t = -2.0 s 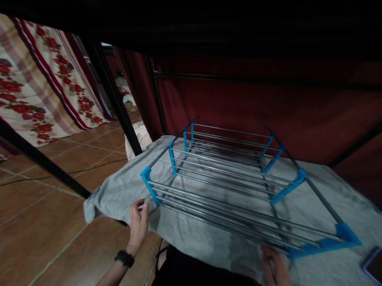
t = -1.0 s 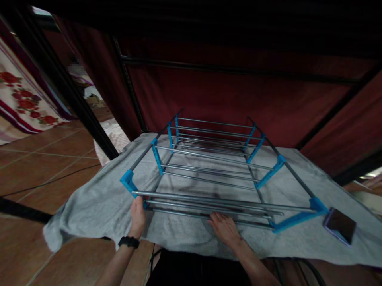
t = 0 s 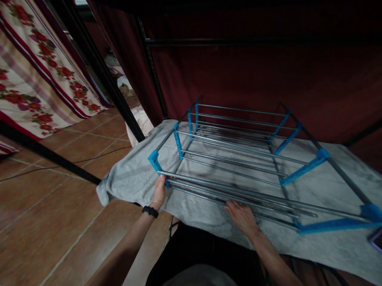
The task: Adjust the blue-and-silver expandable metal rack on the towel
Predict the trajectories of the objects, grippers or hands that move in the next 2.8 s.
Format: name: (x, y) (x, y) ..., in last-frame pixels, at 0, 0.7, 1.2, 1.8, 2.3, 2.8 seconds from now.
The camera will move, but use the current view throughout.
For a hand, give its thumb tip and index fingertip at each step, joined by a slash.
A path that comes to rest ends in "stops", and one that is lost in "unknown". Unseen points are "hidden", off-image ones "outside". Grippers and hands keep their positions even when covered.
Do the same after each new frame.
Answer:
left hand: (163, 176)/(169, 179) (164, 176)/(168, 179) (165, 177)/(170, 180) (150, 172)/(153, 166) (150, 160)/(163, 162) (150, 160)/(161, 163)
right hand: (227, 207)/(227, 209) (227, 208)/(227, 208) (226, 207)/(226, 206) (233, 217)/(222, 208) (223, 189)/(214, 180) (225, 185)/(216, 176)

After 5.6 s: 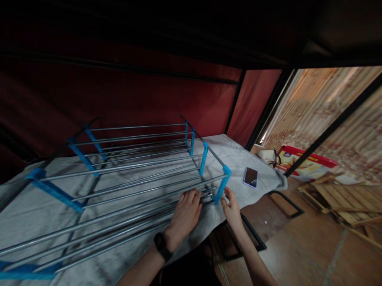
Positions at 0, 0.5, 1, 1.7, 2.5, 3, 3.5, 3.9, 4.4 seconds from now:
left hand: (200, 205)/(203, 195) (215, 192)/(219, 186) (216, 188)/(219, 186) (222, 190)/(219, 188) (219, 190)/(217, 190) (219, 189)/(219, 188) stops
right hand: (223, 199)/(224, 188) (218, 192)/(216, 185) stops

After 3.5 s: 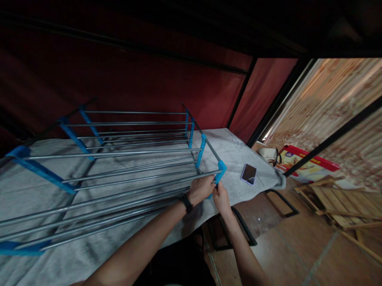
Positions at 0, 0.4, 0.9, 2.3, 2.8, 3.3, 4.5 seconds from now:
blue-and-silver metal rack: (136, 165) (136, 164) (140, 164) (147, 170) (138, 167) (137, 165) (135, 166)
left hand: (213, 184)/(214, 183) (213, 184)/(216, 183) (214, 183)/(215, 184) (195, 213)/(198, 216) (186, 201)/(189, 196) (192, 198)/(196, 193) (207, 192)/(210, 190)

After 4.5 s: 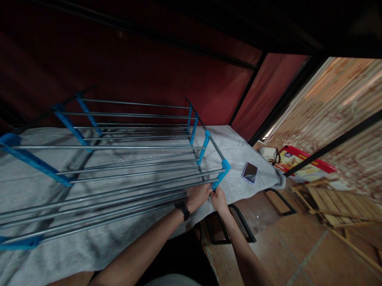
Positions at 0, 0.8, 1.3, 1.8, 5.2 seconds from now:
blue-and-silver metal rack: (136, 160) (137, 160) (152, 168) (150, 168) hidden
left hand: (210, 190)/(212, 188) (210, 191)/(212, 190) (172, 227)/(186, 210) outside unknown

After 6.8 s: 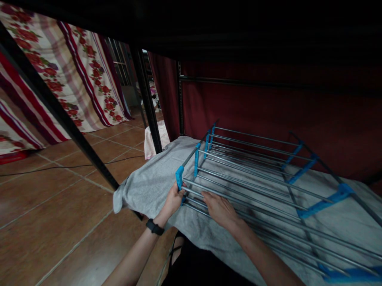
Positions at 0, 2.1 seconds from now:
left hand: (185, 190)/(185, 188) (184, 181)/(184, 175)
right hand: (206, 199)/(200, 196) (209, 191)/(202, 183)

